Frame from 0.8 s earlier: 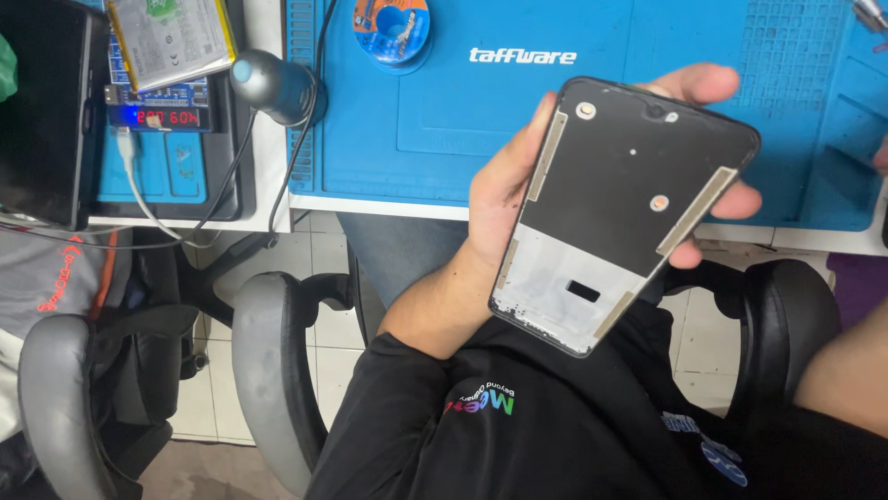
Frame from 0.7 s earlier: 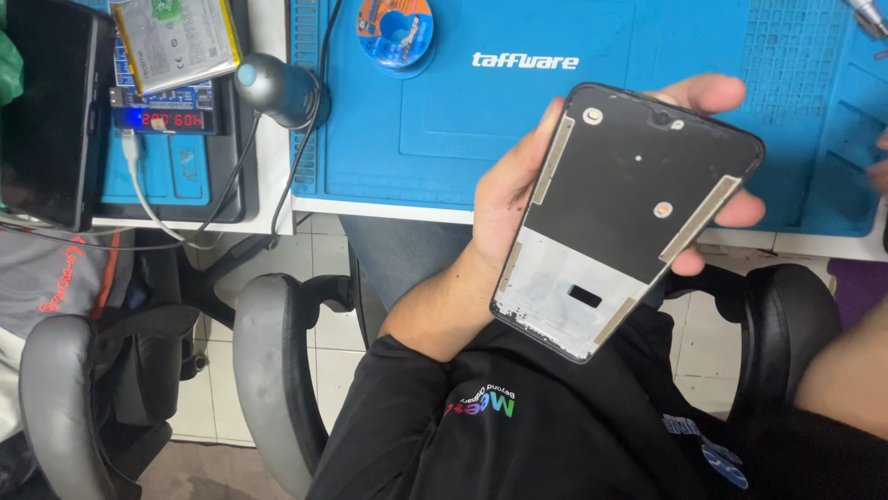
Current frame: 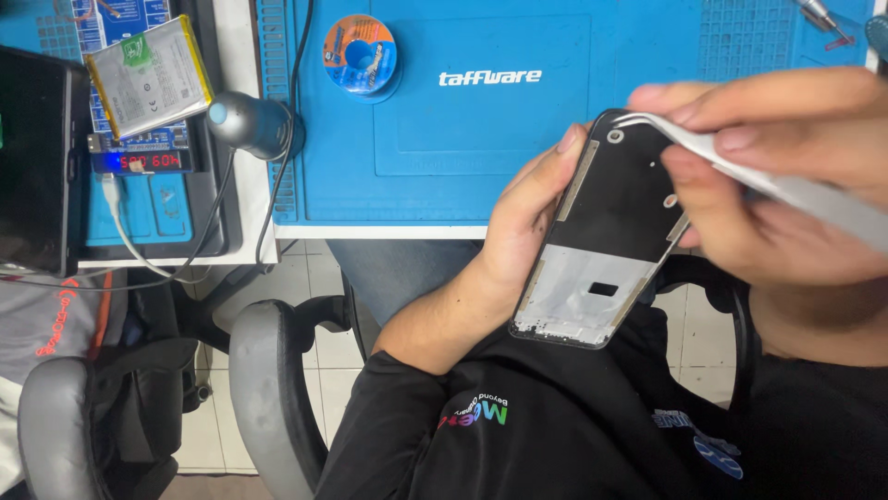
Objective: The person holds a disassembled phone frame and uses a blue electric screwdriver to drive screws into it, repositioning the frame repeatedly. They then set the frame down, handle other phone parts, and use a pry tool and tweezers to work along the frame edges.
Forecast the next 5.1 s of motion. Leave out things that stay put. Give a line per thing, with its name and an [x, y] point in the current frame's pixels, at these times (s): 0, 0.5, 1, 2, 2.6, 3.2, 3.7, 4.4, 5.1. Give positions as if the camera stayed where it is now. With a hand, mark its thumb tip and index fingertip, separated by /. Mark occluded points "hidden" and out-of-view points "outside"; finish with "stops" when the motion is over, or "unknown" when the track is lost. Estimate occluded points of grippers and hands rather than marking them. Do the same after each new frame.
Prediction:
black and silver phone frame: [599, 229] [597, 225] [588, 217] [583, 234] [581, 236] [586, 227] [583, 223] [578, 194] [576, 191]
curved metal tweezers: [763, 181] [750, 198] [738, 177] [743, 151] [747, 134] [745, 118] [720, 152] [685, 170] [665, 184]
left hand: [567, 131]/[652, 145] [560, 131]/[630, 144] [551, 114]/[627, 147] [561, 116]/[652, 138] [560, 115]/[652, 138] [559, 113]/[650, 134] [556, 115]/[619, 141] [543, 108]/[584, 108] [540, 102]/[585, 93]
right hand: [699, 156]/[711, 119] [651, 145]/[686, 131] [634, 128]/[659, 112] [657, 141]/[620, 124] [613, 145]/[591, 116] [649, 111]/[672, 91] [606, 151]/[592, 127] [591, 200]/[588, 193] [577, 177]/[573, 169]

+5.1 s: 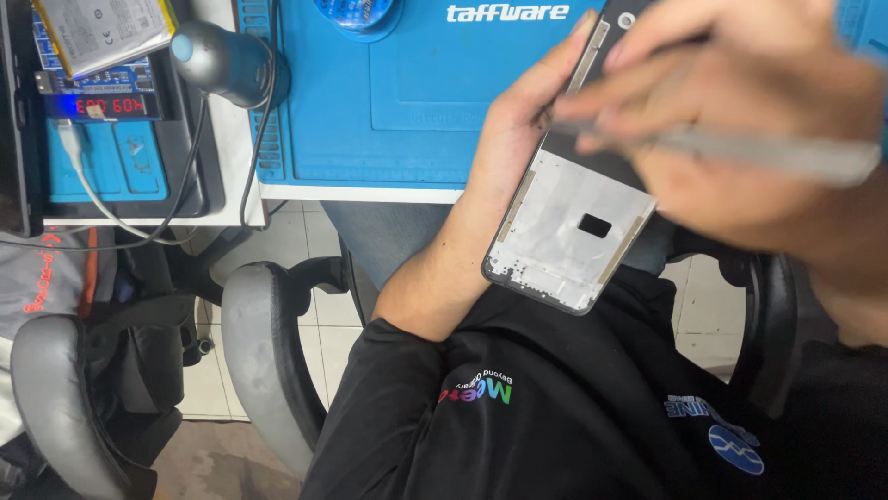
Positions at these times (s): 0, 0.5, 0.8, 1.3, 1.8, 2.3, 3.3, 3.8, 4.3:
black and silver phone frame: [599, 150] [604, 148] [610, 145] [599, 137] [623, 163] [623, 151] [621, 133] stops
curved metal tweezers: [715, 143] [676, 192] [666, 212] [694, 164] [678, 177] [655, 213] [651, 263] [643, 276] [648, 250]
left hand: [566, 42]/[620, 31] [572, 29]/[640, 22] [573, 51]/[638, 25] [561, 39]/[626, 50] [572, 53]/[623, 40] [579, 34]/[676, 34] [575, 23]/[694, 14] [576, 20]/[695, 20] [586, 25]/[693, 29]
right hand: [607, 132]/[605, 123] [574, 176]/[583, 178] [576, 181]/[585, 189] [606, 173]/[628, 134] [602, 160]/[607, 134] [592, 183]/[568, 166] [585, 250]/[581, 232] [583, 269]/[586, 249] [580, 240]/[584, 227]

